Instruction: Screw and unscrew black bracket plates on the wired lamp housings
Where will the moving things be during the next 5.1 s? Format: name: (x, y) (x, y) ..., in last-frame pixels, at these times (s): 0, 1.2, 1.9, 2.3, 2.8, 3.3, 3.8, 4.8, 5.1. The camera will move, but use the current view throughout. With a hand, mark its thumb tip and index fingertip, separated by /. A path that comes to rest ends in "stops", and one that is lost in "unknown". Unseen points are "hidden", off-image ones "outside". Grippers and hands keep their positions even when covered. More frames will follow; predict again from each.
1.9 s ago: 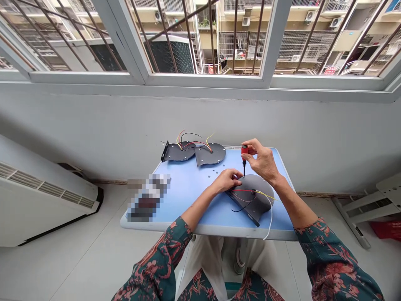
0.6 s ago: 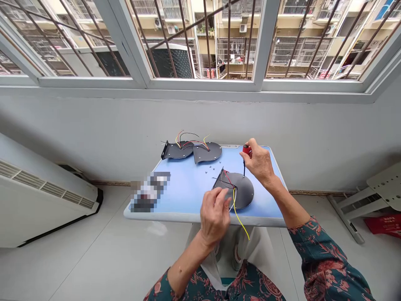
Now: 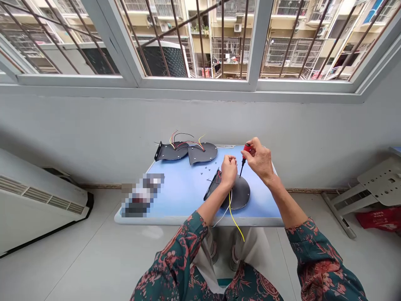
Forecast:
red-handled screwdriver: (244, 158) (241, 156) (240, 156) (240, 157) (241, 155) (244, 155) (245, 155) (266, 156) (261, 159)
left hand: (232, 161)/(236, 160) (242, 170)/(243, 175) (243, 171)/(240, 174) (243, 172)/(239, 174) (243, 172)/(241, 173) (244, 173)/(240, 174) (240, 174)/(242, 175) (217, 164)/(220, 153) (197, 169)/(202, 159)
right hand: (243, 151)/(246, 147) (237, 151)/(235, 146) (243, 150)/(235, 145) (240, 155)/(232, 149) (243, 151)/(238, 145) (244, 152)/(242, 142) (247, 152)/(242, 143) (272, 152)/(277, 146) (266, 154)/(271, 147)

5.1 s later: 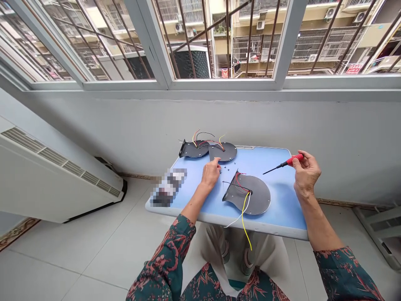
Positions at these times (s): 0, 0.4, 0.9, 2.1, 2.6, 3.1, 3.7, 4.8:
red-handled screwdriver: (286, 163) (297, 191) (291, 209) (299, 184) (299, 175) (304, 175) (250, 163) (292, 174)
black wired lamp housing with bracket plate: (248, 193) (248, 193) (252, 195) (269, 166) (274, 157) stops
black wired lamp housing with bracket plate: (222, 151) (222, 151) (222, 151) (222, 151) (222, 151) (224, 152) (223, 151) (250, 186)
left hand: (216, 168)/(222, 159) (220, 183)/(222, 185) (233, 198)/(239, 194) unknown
right hand: (292, 158)/(298, 152) (284, 175)/(283, 172) (272, 194)/(273, 194) (282, 169)/(285, 170) (288, 161)/(290, 161) (289, 157)/(289, 154) (236, 151)/(237, 154) (305, 153)/(298, 164)

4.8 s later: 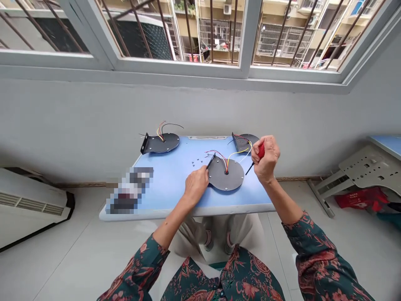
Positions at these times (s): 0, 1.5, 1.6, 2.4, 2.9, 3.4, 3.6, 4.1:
red-handled screwdriver: (258, 156) (245, 161) (242, 162) (237, 162) (236, 166) (238, 161) stops
black wired lamp housing with bracket plate: (224, 174) (222, 171) (222, 171) (216, 168) stops
left hand: (206, 171)/(207, 171) (205, 166)/(207, 164) (205, 165)/(207, 161) (236, 178)/(241, 179) (238, 178)/(237, 182) (240, 178)/(235, 181) (240, 178)/(236, 181) (241, 179)/(238, 181)
right hand: (266, 137)/(262, 148) (246, 147)/(245, 156) (243, 148)/(242, 157) (232, 144)/(233, 154) (237, 157)/(232, 162) (239, 154)/(235, 150) (242, 150)/(239, 145) (236, 154)/(234, 150)

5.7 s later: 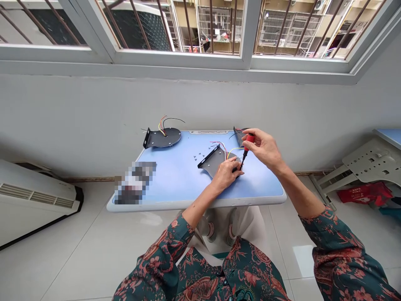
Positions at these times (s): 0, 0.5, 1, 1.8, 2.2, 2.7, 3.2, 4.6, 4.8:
red-handled screwdriver: (246, 149) (241, 154) (238, 153) (248, 140) (247, 139) (244, 140) (238, 137) stops
left hand: (241, 173)/(239, 174) (240, 171)/(241, 175) (241, 171)/(241, 172) (191, 150)/(195, 152) (193, 149)/(196, 151) (232, 150)/(237, 148) (235, 152)/(240, 152) (239, 153)/(235, 156) (239, 153)/(239, 157)
right hand: (244, 143)/(243, 134) (243, 147)/(235, 138) (237, 150)/(232, 143) (252, 136)/(250, 128) (251, 136)/(248, 128) (248, 137)/(243, 130) (241, 135)/(235, 132) (237, 130)/(237, 129) (243, 130)/(235, 128)

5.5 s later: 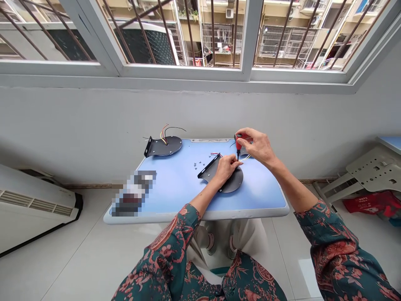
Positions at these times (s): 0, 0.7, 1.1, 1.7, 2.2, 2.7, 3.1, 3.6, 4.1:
red-handled screwdriver: (239, 146) (241, 146) (241, 146) (240, 147) (240, 147) (242, 143) (244, 139) (224, 144) (218, 142)
left hand: (241, 162)/(235, 166) (240, 162)/(237, 165) (239, 163)/(238, 166) (236, 165)/(239, 167) (240, 165)/(239, 165) (241, 164)/(239, 164) (204, 150)/(203, 153) (195, 154)/(197, 157) (221, 155)/(223, 155)
right hand: (239, 141)/(235, 137) (238, 140)/(242, 134) (237, 141)/(236, 135) (240, 142)/(238, 135) (237, 142)/(237, 134) (245, 138)/(243, 128) (249, 133)/(253, 123) (226, 140)/(227, 130) (220, 140)/(213, 133)

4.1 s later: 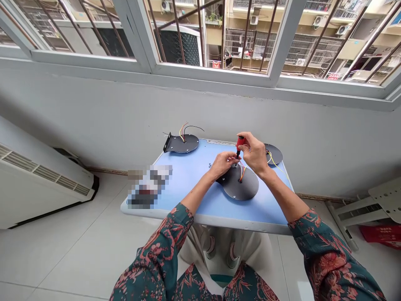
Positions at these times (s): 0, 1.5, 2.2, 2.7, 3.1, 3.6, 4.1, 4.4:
red-handled screwdriver: (239, 148) (236, 146) (241, 148) (239, 148) (243, 147) (258, 140) (280, 145) (275, 146)
right hand: (242, 146)/(236, 138) (238, 144)/(230, 137) (240, 144)/(235, 138) (238, 143)/(239, 139) (247, 145)/(239, 139) (262, 136)/(262, 125) (287, 139)/(292, 131) (283, 141)/(287, 132)

